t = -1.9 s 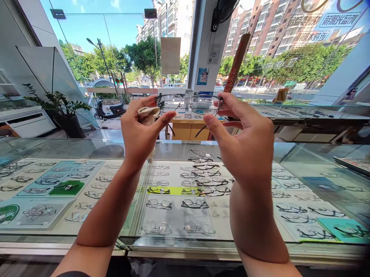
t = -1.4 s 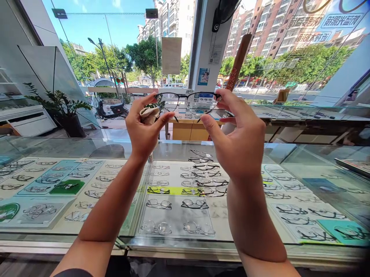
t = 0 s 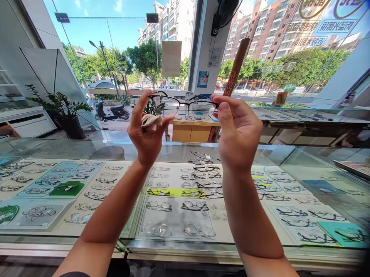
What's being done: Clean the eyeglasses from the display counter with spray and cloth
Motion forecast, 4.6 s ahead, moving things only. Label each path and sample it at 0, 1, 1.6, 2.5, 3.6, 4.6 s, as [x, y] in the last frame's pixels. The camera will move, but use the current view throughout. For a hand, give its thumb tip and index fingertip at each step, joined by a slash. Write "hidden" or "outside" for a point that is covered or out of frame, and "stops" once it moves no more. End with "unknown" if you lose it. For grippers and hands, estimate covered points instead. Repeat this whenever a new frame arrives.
thin black half-rim eyeglasses: [184, 105] [187, 106] [191, 110] [198, 120] [235, 155] [239, 172]
beige cleaning cloth: [150, 122] [155, 122] [152, 123] [166, 160] [187, 148] [187, 170]
left hand: [173, 119]/[148, 93] [178, 119]/[158, 93] [184, 120]/[161, 94] [177, 112]/[179, 119] [200, 156]/[187, 152] [194, 184]/[179, 176]
right hand: [224, 102]/[209, 95] [221, 103]/[213, 86] [217, 106]/[213, 92] [186, 134]/[183, 108] [233, 158]/[233, 158] [243, 176]/[239, 176]

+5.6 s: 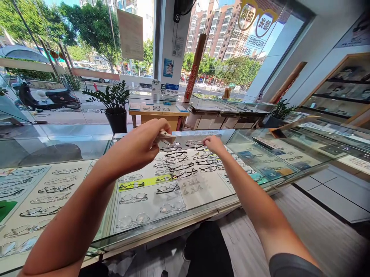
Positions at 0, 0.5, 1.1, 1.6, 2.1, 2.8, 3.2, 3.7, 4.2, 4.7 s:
black round-frame eyeglasses: [197, 144] [171, 138] [161, 146] [152, 150] [151, 149] [150, 149] [150, 150] [151, 149] [158, 142] [157, 143]
beige cleaning cloth: [165, 138] [160, 130] [132, 167] [136, 171] [135, 169] [133, 170] [132, 170] [128, 166] [132, 169] [130, 171]
left hand: [154, 147]/[168, 137] [157, 137]/[161, 132] [143, 149]/[139, 153] [155, 151]/[150, 154] [152, 150]/[144, 155] [152, 153]/[144, 156] [152, 154]/[144, 156] [123, 135]/[123, 146] [138, 143]/[142, 141] [141, 141]/[137, 147]
right hand: [206, 143]/[201, 145] [177, 132]/[172, 132] [161, 139]/[161, 141] [161, 140]/[160, 144] [159, 141]/[158, 144] [152, 147]/[152, 150] [153, 147]/[154, 148] [155, 148]/[157, 152] [160, 141]/[160, 146] [160, 144]/[159, 148]

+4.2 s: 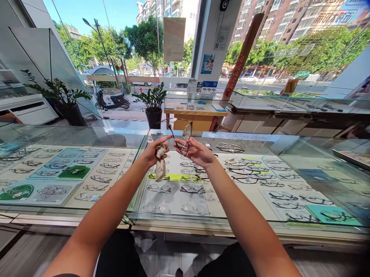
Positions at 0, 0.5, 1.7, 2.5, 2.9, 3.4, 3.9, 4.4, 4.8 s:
black round-frame eyeglasses: [186, 139] [185, 140] [195, 134] [192, 135] [190, 137] [182, 142] [179, 144] [175, 147] [174, 148]
beige cleaning cloth: [160, 162] [159, 163] [146, 145] [154, 160] [158, 162] [161, 162] [157, 164] [153, 164] [152, 164]
small spray bottle: [150, 140] [150, 140] [150, 140] [154, 136] [154, 142] [157, 144] [156, 146] [164, 147] [164, 147]
left hand: [168, 139]/[172, 137] [171, 138]/[167, 143] [158, 138]/[144, 133] [166, 140]/[159, 136] [151, 127]/[159, 147] [168, 136]/[165, 138] [157, 127]/[160, 150] [170, 135]/[163, 155] [167, 135]/[162, 153]
right hand: [189, 139]/[188, 144] [188, 142]/[186, 145] [198, 136]/[195, 139] [195, 136]/[193, 139] [190, 137]/[189, 141] [181, 142]/[182, 145] [177, 144]/[179, 148] [174, 147]/[174, 151] [172, 148]/[173, 152]

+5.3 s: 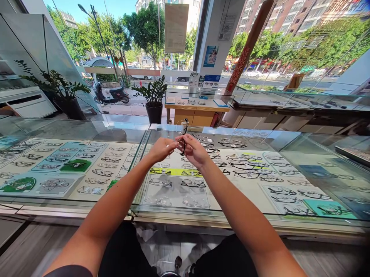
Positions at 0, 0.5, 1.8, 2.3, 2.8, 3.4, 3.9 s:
beige cleaning cloth: hidden hidden [159, 143] [154, 137] [166, 146] [175, 150] [176, 153]
small spray bottle: [172, 144] hidden [162, 137] stops
right hand: [183, 136]/[182, 139] [184, 136]/[183, 138] [182, 136]/[182, 139] [182, 136]/[184, 139] [184, 136]/[185, 139] [188, 131]/[187, 134] [188, 132]/[186, 136]

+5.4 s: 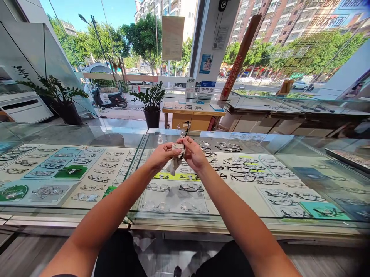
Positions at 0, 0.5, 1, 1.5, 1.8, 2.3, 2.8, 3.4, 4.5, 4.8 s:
black round-frame eyeglasses: [185, 138] [183, 139] [182, 136] [176, 133] [173, 130] [173, 129] [178, 132] [173, 130] [169, 131] [182, 136]
beige cleaning cloth: [176, 157] [176, 157] [177, 155] [174, 152] [174, 149] [171, 152] [173, 152] [168, 159] [169, 160] [172, 159]
left hand: [184, 151]/[182, 149] [186, 153]/[179, 151] [185, 149]/[180, 150] [180, 142]/[176, 145] [177, 140]/[174, 142] [174, 138]/[171, 139] [178, 142]/[177, 141] [175, 139]/[173, 140] [177, 140]/[172, 141] [185, 147]/[180, 148]
right hand: [183, 139]/[182, 142] [182, 138]/[180, 142] [184, 134]/[184, 139] [170, 155]/[175, 160] [173, 147]/[171, 150] [173, 149]/[176, 154] [173, 147]/[179, 148] [166, 158]/[168, 160] unknown

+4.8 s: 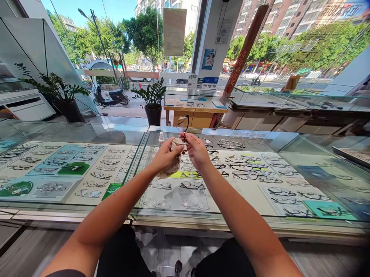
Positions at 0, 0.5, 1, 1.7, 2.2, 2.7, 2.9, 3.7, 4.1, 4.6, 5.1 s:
black round-frame eyeglasses: [183, 133] [184, 137] [183, 140] [181, 146] [182, 149] [178, 158] [179, 159] [175, 157] [174, 155] stops
left hand: [186, 145]/[181, 146] [183, 141]/[184, 146] [170, 130]/[176, 136] [182, 140]/[176, 143] [181, 142]/[179, 144] [183, 141]/[181, 146] [187, 145]/[183, 150] [185, 145]/[179, 147] [180, 140]/[176, 143] stops
right hand: [185, 134]/[180, 135] [182, 137]/[178, 141] [182, 140]/[181, 144] [179, 144]/[178, 151] [180, 140]/[182, 145] [179, 139]/[184, 149] [179, 141]/[188, 151] [178, 139]/[184, 150] stops

